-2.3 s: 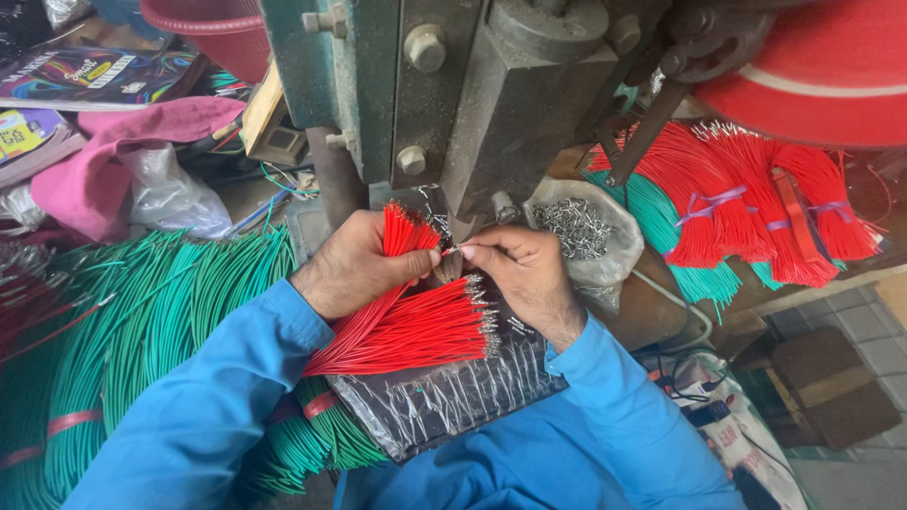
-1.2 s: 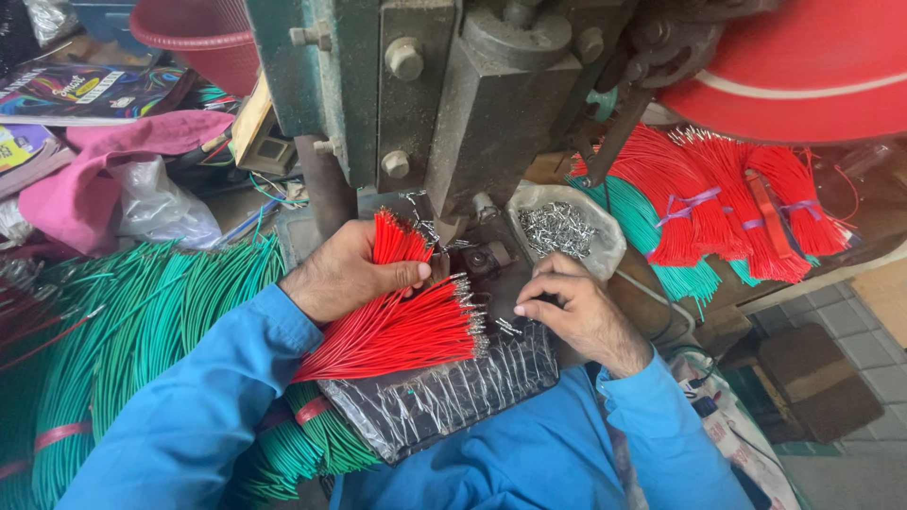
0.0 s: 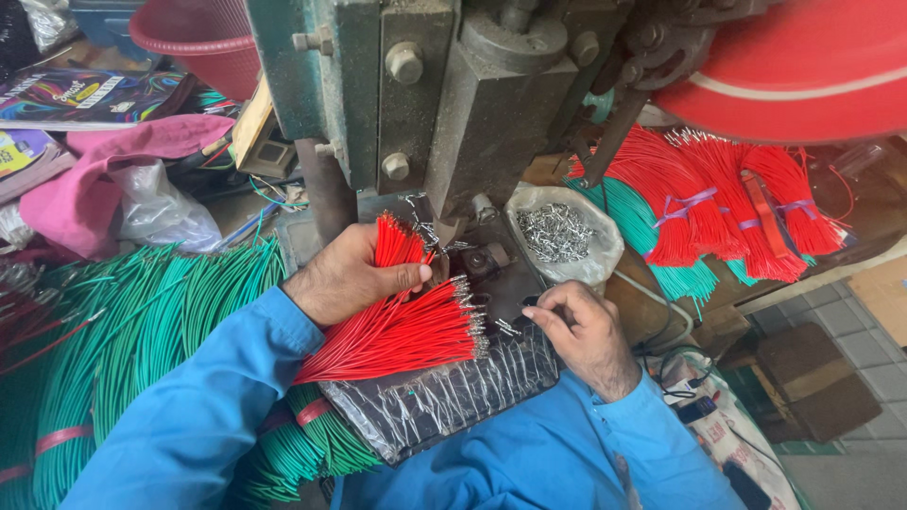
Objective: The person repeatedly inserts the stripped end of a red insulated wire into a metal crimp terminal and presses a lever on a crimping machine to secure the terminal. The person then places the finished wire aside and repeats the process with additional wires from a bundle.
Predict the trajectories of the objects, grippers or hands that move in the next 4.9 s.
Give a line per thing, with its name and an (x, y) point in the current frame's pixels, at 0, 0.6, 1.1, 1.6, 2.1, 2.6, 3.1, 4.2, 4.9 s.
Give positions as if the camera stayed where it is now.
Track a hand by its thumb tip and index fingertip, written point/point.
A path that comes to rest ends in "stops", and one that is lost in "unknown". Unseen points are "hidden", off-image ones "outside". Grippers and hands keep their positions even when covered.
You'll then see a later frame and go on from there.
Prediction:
small metal crimp terminal: (522, 315) (471, 251) (441, 253) (445, 259) hidden hidden hidden hidden hidden
right hand: (530, 312)/(545, 309) (494, 259)/(486, 246) (456, 254)/(450, 251) (455, 256)/(447, 247) (512, 302)/(507, 293) (511, 309)/(512, 301) (524, 287)/(517, 274) (455, 255)/(447, 250) (515, 294)/(512, 284)

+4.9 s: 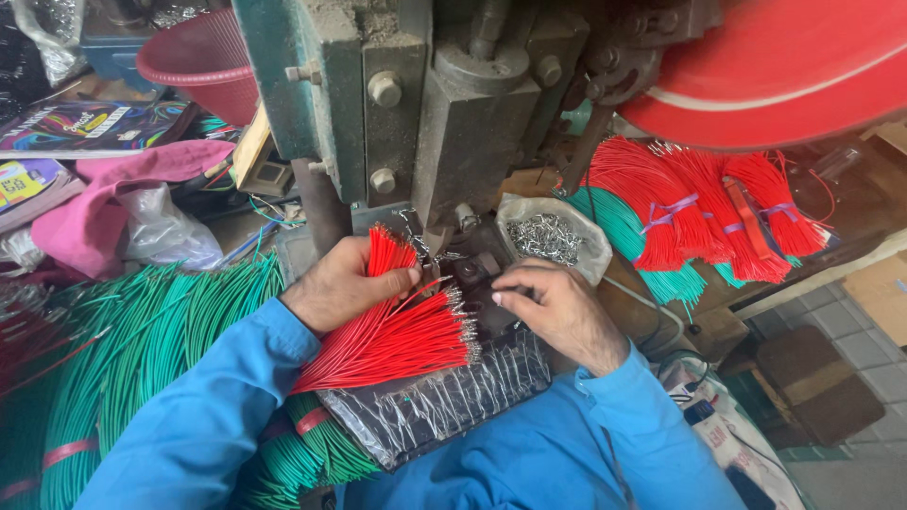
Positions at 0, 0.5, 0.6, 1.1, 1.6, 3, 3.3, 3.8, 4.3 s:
small metal crimp terminal: hidden hidden hidden (479, 272) (441, 262) (448, 261) (432, 265) (431, 266) hidden
right hand: (506, 301)/(502, 291) (501, 307)/(502, 299) (502, 308)/(504, 302) (484, 277)/(485, 268) (455, 262)/(453, 255) (470, 264)/(459, 257) (445, 265)/(441, 262) (444, 266)/(441, 262) (524, 322)/(508, 308)

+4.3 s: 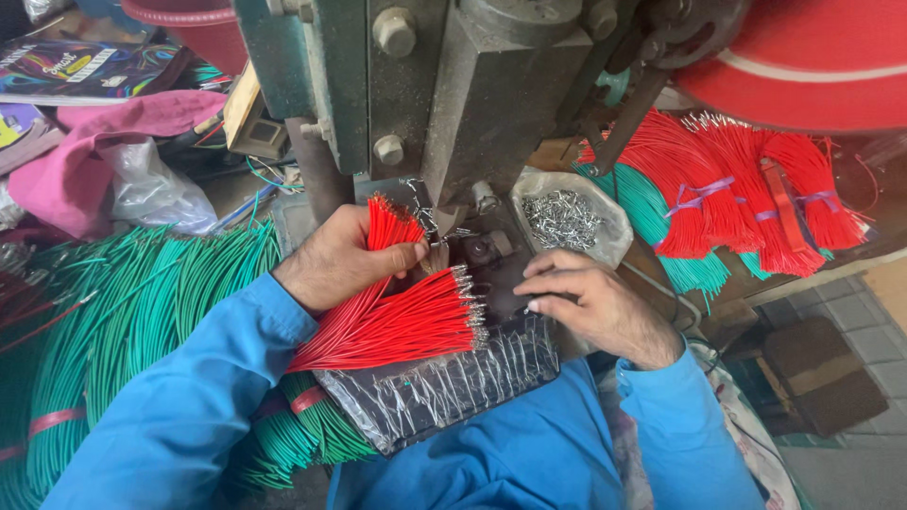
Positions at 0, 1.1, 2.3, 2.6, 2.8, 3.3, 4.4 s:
bundle of red wires: (385, 303) (387, 304) (357, 305) (360, 305) (351, 305) (345, 311) (359, 307)
left hand: (420, 254)/(420, 262) (419, 252)/(414, 258) (382, 259)/(379, 258) (380, 253)/(374, 245) (364, 256)/(357, 248) (356, 258)/(352, 247) (366, 245)/(367, 235)
right hand: (536, 309)/(520, 292) (455, 246)/(449, 239) (621, 269)/(615, 260) (619, 270)/(614, 260) (617, 272)/(613, 262) (614, 276)/(610, 267) (617, 282)/(622, 260)

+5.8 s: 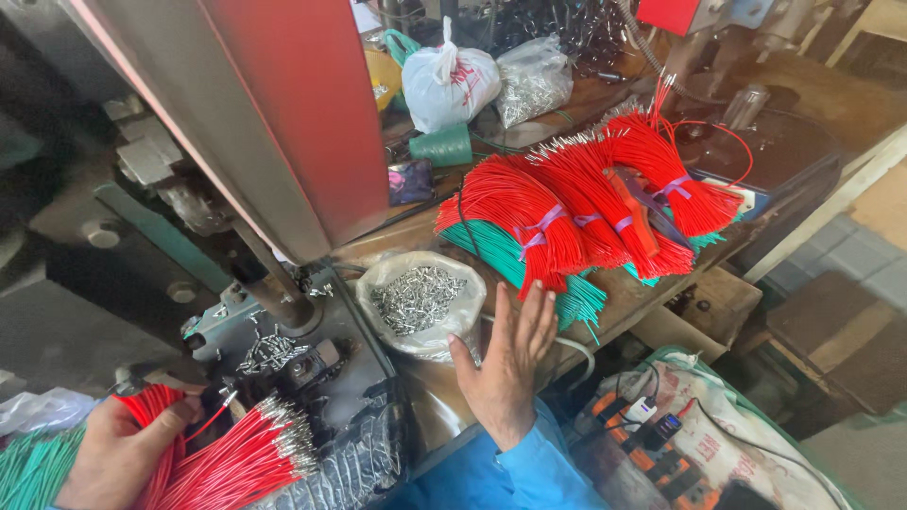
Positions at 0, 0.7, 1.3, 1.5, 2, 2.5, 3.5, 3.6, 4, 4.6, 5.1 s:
left hand: (183, 407)/(191, 395) (190, 414)/(191, 404) (191, 403)/(197, 388) (193, 400)/(198, 386) (192, 402)/(193, 388) (206, 399)/(208, 388) (220, 411)/(226, 408) (215, 412)/(221, 411) (211, 408)/(212, 413) (211, 403)/(223, 405) (205, 407)/(217, 401)
right hand: (452, 340)/(507, 285) (461, 331)/(516, 276) (412, 350)/(445, 283) (413, 350)/(433, 302) (427, 332)/(447, 290) (440, 294)/(460, 255) (404, 325)/(397, 297) (409, 330)/(403, 301) (422, 319)/(409, 310) (377, 360)/(371, 357) (326, 432)/(311, 421)

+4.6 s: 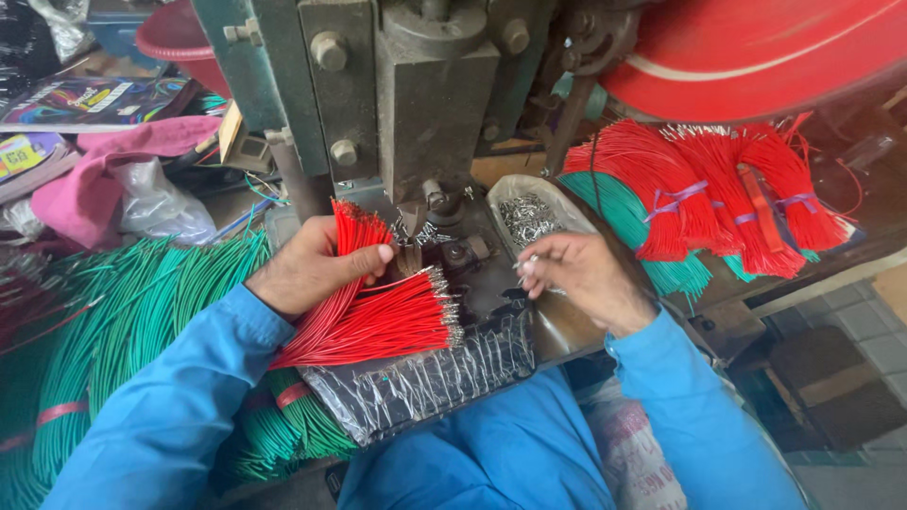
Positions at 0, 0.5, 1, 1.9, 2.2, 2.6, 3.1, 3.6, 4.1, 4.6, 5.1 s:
left hand: (389, 256)/(388, 262) (390, 256)/(392, 255) (395, 256)/(396, 259) (390, 255)/(395, 252) (399, 273)/(397, 260) (395, 263)/(397, 255) (391, 256)/(396, 254) (393, 254)/(395, 253) (393, 250)/(394, 251) (394, 261)/(401, 256) (394, 261)/(396, 255)
right hand: (529, 266)/(521, 262) (495, 311)/(477, 299) (480, 264)/(471, 254) (435, 250)/(434, 251) (460, 274)/(451, 263) (470, 287)/(470, 277) (436, 247)/(429, 238) (430, 247)/(424, 240) (431, 250)/(424, 243) (487, 298)/(484, 288) (468, 248)/(461, 239)

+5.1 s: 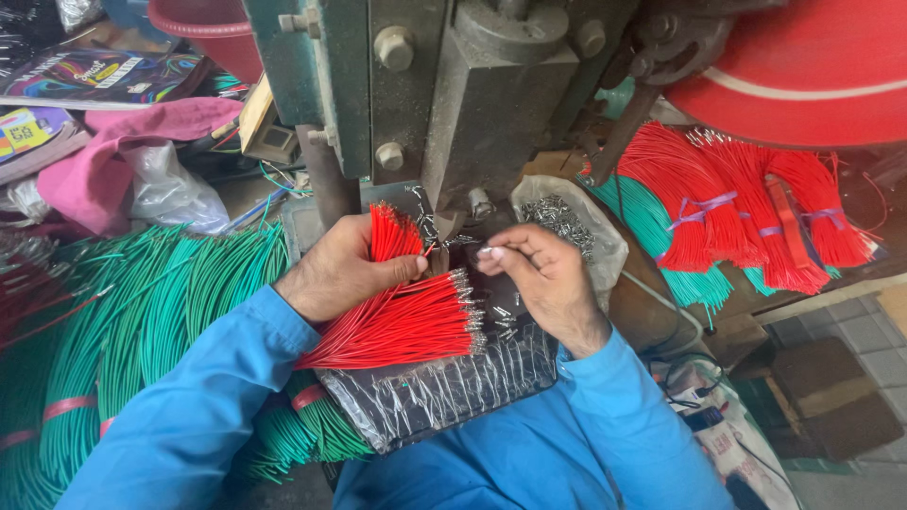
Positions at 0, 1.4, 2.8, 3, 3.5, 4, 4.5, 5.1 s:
small metal crimp terminal: hidden hidden hidden hidden (505, 307) (442, 246) hidden hidden
right hand: (495, 253)/(487, 243) (520, 293)/(518, 283) (459, 255)/(452, 247) (493, 279)/(482, 267) (508, 303)/(516, 301) (460, 248)/(453, 243) (456, 250)/(456, 255) (507, 313)/(503, 300)

